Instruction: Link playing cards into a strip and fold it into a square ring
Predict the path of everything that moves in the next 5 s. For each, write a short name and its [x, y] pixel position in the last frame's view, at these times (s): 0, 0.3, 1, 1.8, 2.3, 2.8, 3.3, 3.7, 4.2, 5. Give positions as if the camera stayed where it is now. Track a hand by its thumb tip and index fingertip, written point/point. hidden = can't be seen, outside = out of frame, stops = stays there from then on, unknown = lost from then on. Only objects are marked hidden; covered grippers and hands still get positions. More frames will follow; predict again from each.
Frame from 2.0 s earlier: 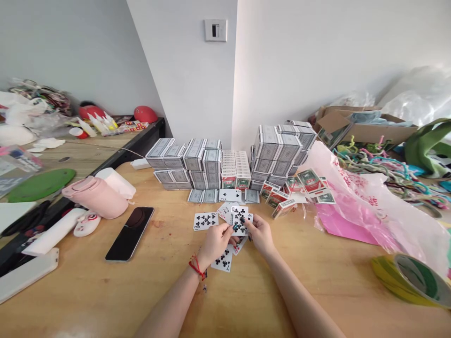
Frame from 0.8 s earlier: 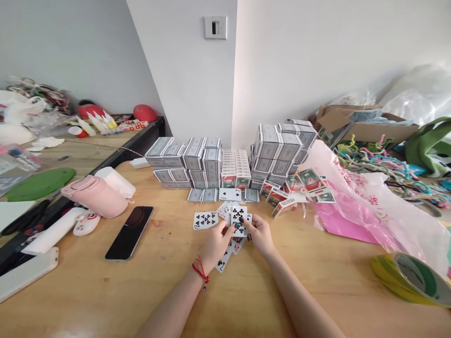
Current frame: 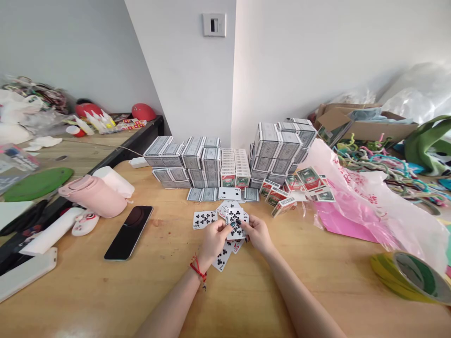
interlocked folded playing cards: [236, 223] [235, 225] [234, 221] [239, 227] [237, 225] [234, 218] [230, 221] [231, 224] [223, 228] [228, 221]
left hand: [233, 225]/[226, 235] [231, 222]/[227, 229] [229, 224]/[226, 232] [237, 233]/[235, 240] [230, 228]/[228, 235] [232, 227]/[229, 233] [223, 219]/[221, 226] [227, 221]/[223, 230] [233, 225]/[234, 225] [224, 221]/[222, 206]
right hand: [240, 221]/[242, 225] [239, 222]/[243, 226] [242, 221]/[239, 224] [245, 222]/[240, 217] [245, 220]/[240, 218] [244, 223]/[240, 218] [239, 222]/[235, 225] [237, 223]/[232, 230] [228, 232]/[230, 243] [236, 226]/[236, 211]

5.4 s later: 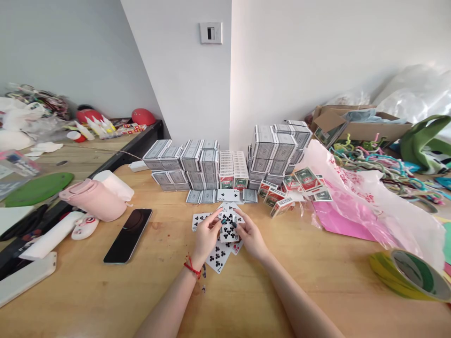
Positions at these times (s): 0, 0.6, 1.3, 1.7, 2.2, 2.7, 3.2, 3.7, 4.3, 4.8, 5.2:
interlocked folded playing cards: [228, 226] [231, 225] [231, 228] [232, 227] [231, 229] [230, 230] [232, 232] [231, 234] [226, 236] stops
left hand: [222, 222]/[223, 210] [223, 222]/[222, 213] [224, 224]/[223, 217] [224, 222]/[223, 217] [223, 222]/[223, 219] [223, 222]/[223, 221] [225, 224]/[225, 219] [225, 226]/[226, 223] [221, 224]/[225, 223] [223, 225]/[229, 224] [224, 226]/[231, 222]
right hand: [235, 226]/[234, 211] [238, 223]/[238, 209] [237, 225]/[236, 217] [238, 222]/[235, 216] [237, 223]/[234, 216] [237, 223]/[235, 219] [239, 222]/[237, 220] [238, 224]/[238, 225] [239, 225]/[236, 224] [233, 227]/[228, 233] [231, 232]/[224, 236]

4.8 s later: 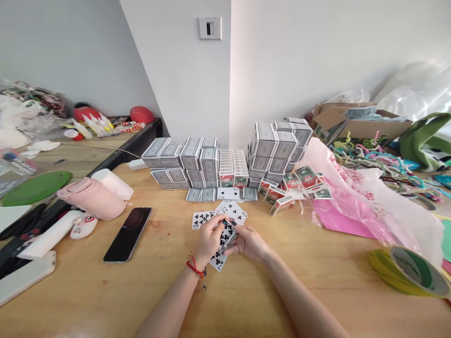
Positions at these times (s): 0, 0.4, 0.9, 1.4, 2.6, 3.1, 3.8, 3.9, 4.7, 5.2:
interlocked folded playing cards: [226, 235] [226, 235] [228, 237] [230, 226] [231, 234] [234, 225] [231, 231] stops
left hand: [223, 224]/[229, 222] [224, 224]/[231, 220] [231, 225]/[235, 226] [232, 223]/[228, 216] [228, 221]/[233, 220] [228, 224]/[232, 223] [225, 224]/[228, 225] [224, 224]/[228, 223] [226, 224]/[227, 227] [223, 219]/[224, 218]
right hand: [234, 226]/[228, 231] [231, 230]/[224, 235] [230, 229]/[228, 236] [239, 220]/[235, 227] [233, 225]/[233, 232] [238, 221]/[238, 223] [236, 225]/[235, 225] [235, 225]/[234, 224] [235, 224]/[233, 227] [234, 225]/[231, 236]

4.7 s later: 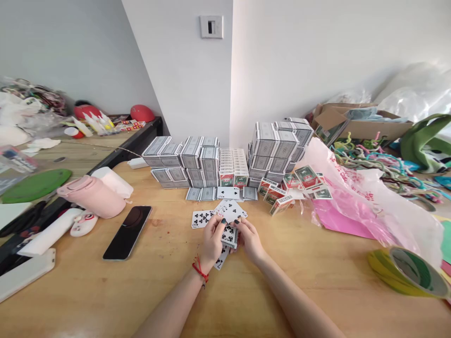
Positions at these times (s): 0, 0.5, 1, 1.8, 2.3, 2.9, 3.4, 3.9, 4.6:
interlocked folded playing cards: [230, 235] [228, 232] [228, 234] [226, 228] [229, 225] [228, 226] [229, 225] [230, 228] [231, 224]
left hand: [226, 223]/[227, 227] [223, 219]/[224, 217] [229, 223]/[230, 226] [220, 220]/[223, 220] [225, 222]/[229, 217] [220, 222]/[226, 217] [219, 223]/[222, 216] [221, 224]/[227, 218] [214, 220]/[212, 216]
right hand: [235, 223]/[233, 226] [233, 224]/[231, 235] [231, 227]/[225, 232] [229, 227]/[231, 231] [234, 227]/[232, 213] [236, 223]/[230, 217] [236, 223]/[228, 222] stops

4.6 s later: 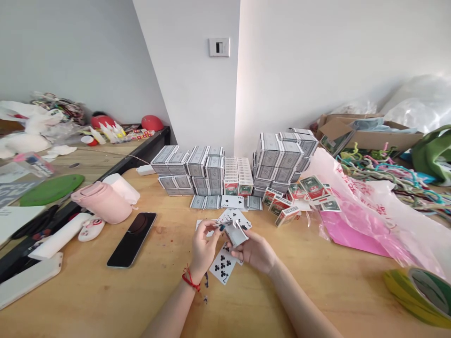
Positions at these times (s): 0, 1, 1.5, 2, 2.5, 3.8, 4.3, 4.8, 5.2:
left hand: [219, 229]/[217, 226] [230, 242]/[230, 223] [229, 243]/[232, 226] [227, 242]/[230, 226] [230, 242]/[232, 227] [232, 246]/[238, 227] [237, 249]/[239, 225] [234, 235]/[237, 227] [233, 239]/[237, 227]
right hand: [243, 230]/[231, 231] [239, 232]/[239, 226] [236, 237]/[237, 227] [235, 237]/[237, 227] [234, 239]/[238, 223] [238, 242]/[244, 228] [240, 238]/[247, 222] [236, 247]/[244, 223] [235, 243]/[242, 220]

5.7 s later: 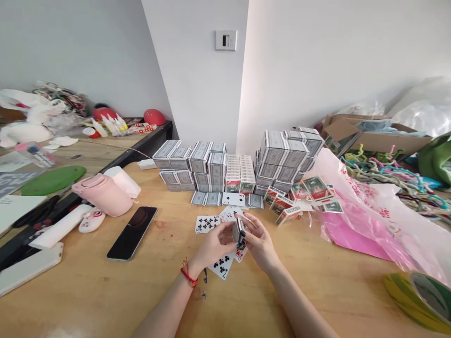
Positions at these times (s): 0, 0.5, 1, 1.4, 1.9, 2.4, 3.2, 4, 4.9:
interlocked folded playing cards: [239, 232] [235, 228] [236, 229] [235, 231] [236, 231] [234, 228] [234, 233] [236, 245] [235, 245]
left hand: [239, 245]/[238, 224] [234, 241]/[234, 219] [232, 240]/[234, 218] [230, 241]/[233, 221] [230, 241]/[235, 221] [229, 237]/[232, 220] [229, 231]/[233, 224] [235, 233]/[231, 246] [233, 227]/[232, 245]
right hand: [245, 233]/[245, 215] [243, 228]/[237, 221] [243, 228]/[236, 231] [242, 228]/[240, 242] [242, 229]/[239, 241] [237, 235]/[235, 224] [237, 234]/[236, 238] [239, 233]/[237, 246] [242, 233]/[240, 246]

